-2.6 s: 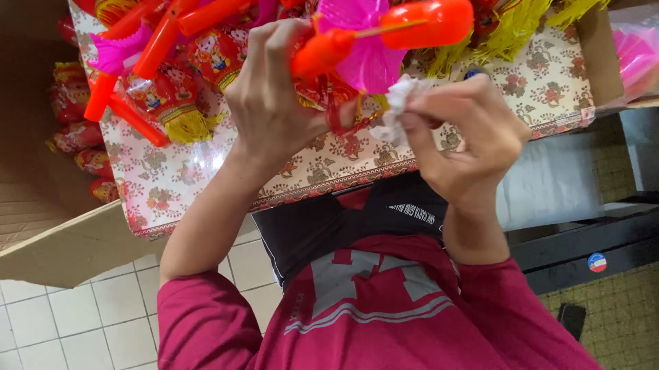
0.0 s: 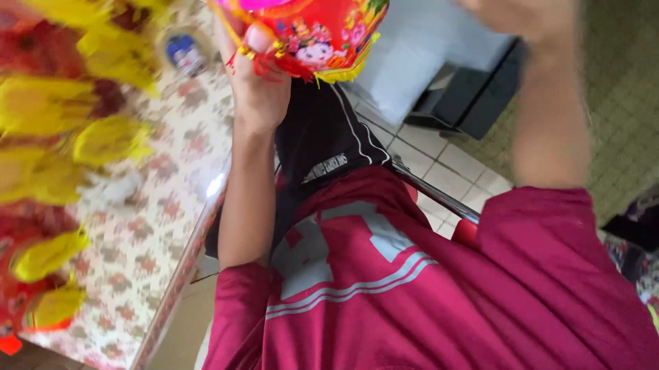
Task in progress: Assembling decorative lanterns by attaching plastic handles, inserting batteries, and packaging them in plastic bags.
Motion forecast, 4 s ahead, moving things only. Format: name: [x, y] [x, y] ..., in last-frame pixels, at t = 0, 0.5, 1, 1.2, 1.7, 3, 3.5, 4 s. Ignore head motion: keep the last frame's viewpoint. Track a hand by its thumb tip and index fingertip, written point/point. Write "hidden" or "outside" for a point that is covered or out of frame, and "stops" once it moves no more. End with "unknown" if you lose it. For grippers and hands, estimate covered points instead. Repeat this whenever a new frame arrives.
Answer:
red lantern with pink top and yellow tassel: [314, 36] [172, 103] [115, 168] [199, 124] [193, 133] [228, 208] [234, 231] [240, 243]
clear plastic bag: [422, 51] [348, 139] [259, 243] [293, 233] [420, 167] [345, 246] [330, 186] [303, 192]
left hand: [246, 52]/outside [82, 148]/[121, 88] [29, 209]/[74, 147] [94, 167]/[161, 128] [46, 157]/[152, 99] [244, 227]/[163, 172] [264, 259]/[200, 203] [240, 248]/[214, 190]

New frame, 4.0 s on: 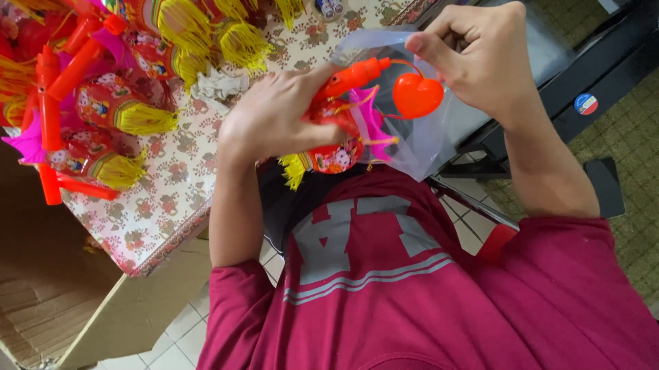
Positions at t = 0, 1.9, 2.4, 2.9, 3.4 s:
red lantern with pink top and yellow tassel: [338, 136] [397, 77] [386, 90] [374, 104] [337, 129]
clear plastic bag: [407, 108] [408, 86] [375, 81] [339, 74] [303, 100]
right hand: [408, 41]/[427, 56] [465, 2]/[479, 42] unknown

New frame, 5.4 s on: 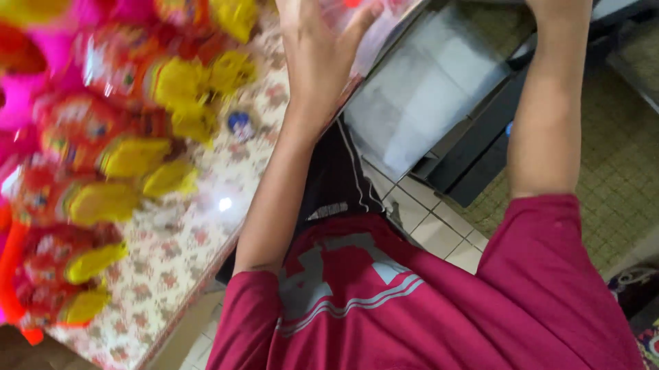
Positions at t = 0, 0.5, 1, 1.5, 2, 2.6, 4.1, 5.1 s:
red lantern with pink top and yellow tassel: hidden hidden hidden [237, 9] [237, 9] outside [300, 137] [314, 153]
orange plastic handle tube: hidden hidden hidden hidden hidden [29, 213] [112, 234] [112, 246]

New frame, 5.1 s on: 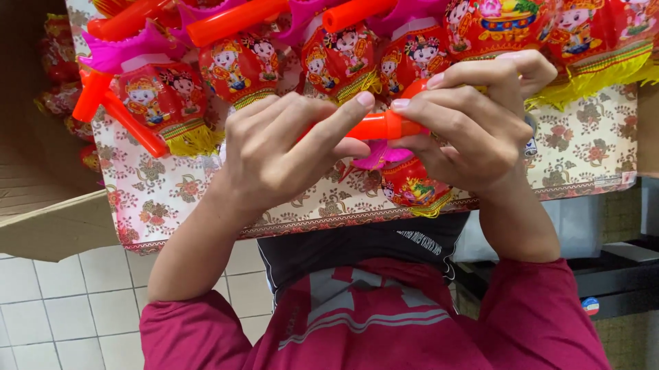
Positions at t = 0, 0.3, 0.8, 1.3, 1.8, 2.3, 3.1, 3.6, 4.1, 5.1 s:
crumpled white tissue: [358, 136] [358, 136] [358, 136] [358, 136] [358, 136] [358, 136] [376, 101] [372, 102] [366, 124] [360, 142]
red lantern with pink top and yellow tassel: [414, 180] [414, 179] [415, 177] [418, 173] [422, 167] [444, 156] [426, 176] [426, 162] [442, 136] [441, 139]
orange plastic handle tube: [355, 127] [348, 127] [357, 126] [355, 130] [330, 102] [365, 137] [331, 92] [326, 104] [331, 109] [352, 128]
left hand: [371, 149]/[365, 102] [381, 148]/[358, 112] [382, 164]/[367, 110] [382, 175]/[357, 109] [320, 120]/[341, 105] [382, 152]/[398, 106] [349, 100]/[347, 99] [345, 113]/[337, 113] [345, 119]/[348, 112] [345, 143]/[345, 125]
right hand: [401, 134]/[392, 107] [398, 145]/[394, 108] [397, 133]/[390, 104] [399, 132]/[382, 123] [464, 159]/[476, 130] [551, 137]/[587, 94] [613, 171]/[622, 133] outside [606, 105]/[614, 116] [559, 168]/[556, 138]

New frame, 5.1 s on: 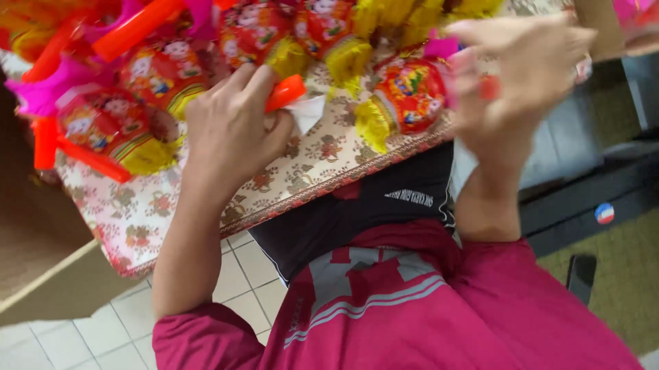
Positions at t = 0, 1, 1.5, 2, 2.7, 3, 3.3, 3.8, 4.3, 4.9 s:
crumpled white tissue: [307, 111] [265, 106] stops
red lantern with pink top and yellow tassel: [410, 95] [357, 88] [347, 94] [349, 98] [335, 105] [323, 104] [327, 107] [335, 99] [331, 108] [331, 108]
orange plastic handle tube: [280, 95] [284, 148] [285, 173] [285, 173] [285, 173] [285, 173] [285, 173] [285, 173] [290, 159] [379, 162]
blue and white battery: [452, 56] [452, 56] [452, 56] [450, 60] [483, 117] [508, 76] [511, 84] [445, 127] [410, 89] [439, 180]
blue and white battery: [460, 55] [460, 55] [460, 55] [457, 57] [474, 131] [495, 97] [490, 104] [428, 130] [402, 101] [424, 189]
left hand: [276, 110]/[270, 92] [376, 123]/[370, 120] [422, 151]/[429, 148] [417, 131]/[437, 103] [425, 154]/[416, 136] [429, 138]/[428, 126] [469, 103]/[472, 56] [430, 103]/[405, 122] [318, 175]/[275, 151] [377, 179]/[371, 140]
right hand: [471, 61]/[464, 35] [433, 118]/[433, 116] [451, 81]/[462, 49] [457, 66]/[452, 56] [497, 129]/[499, 100] [522, 86]/[522, 61] [525, 97]/[528, 82] [452, 140]/[458, 125] [415, 98]/[418, 81] [447, 199]/[449, 166]

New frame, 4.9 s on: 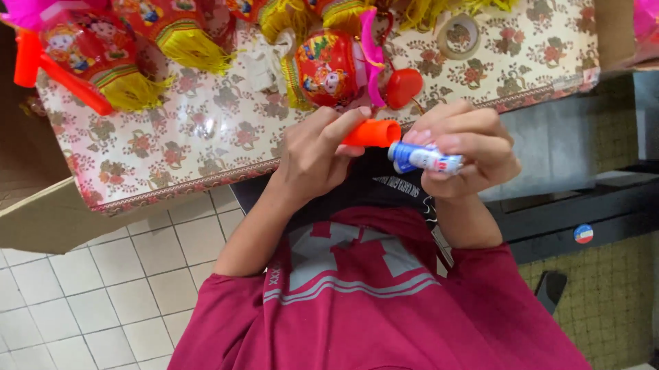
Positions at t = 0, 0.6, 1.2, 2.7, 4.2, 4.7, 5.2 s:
red lantern with pink top and yellow tassel: [329, 68] [329, 68] [329, 68] [312, 74] [267, 58] [269, 58] [278, 52]
orange plastic handle tube: [369, 134] [348, 140] [356, 139] [298, 138] [224, 111] [231, 96] [239, 90]
blue and white battery: [424, 158] [381, 145] hidden hidden hidden hidden hidden
blue and white battery: [408, 166] [373, 162] [410, 144] [340, 122] hidden hidden hidden
left hand: [364, 151]/[365, 109] [352, 155]/[359, 111] [352, 146]/[354, 116] [306, 150]/[308, 106] [251, 95]/[240, 71] [251, 90]/[219, 79] [246, 97]/[221, 72]
right hand: [428, 177]/[437, 146] [369, 156]/[374, 130] [409, 157]/[454, 156] [363, 132]/[382, 119] [281, 98]/[280, 69] [298, 85]/[296, 52] [309, 91]/[311, 57]

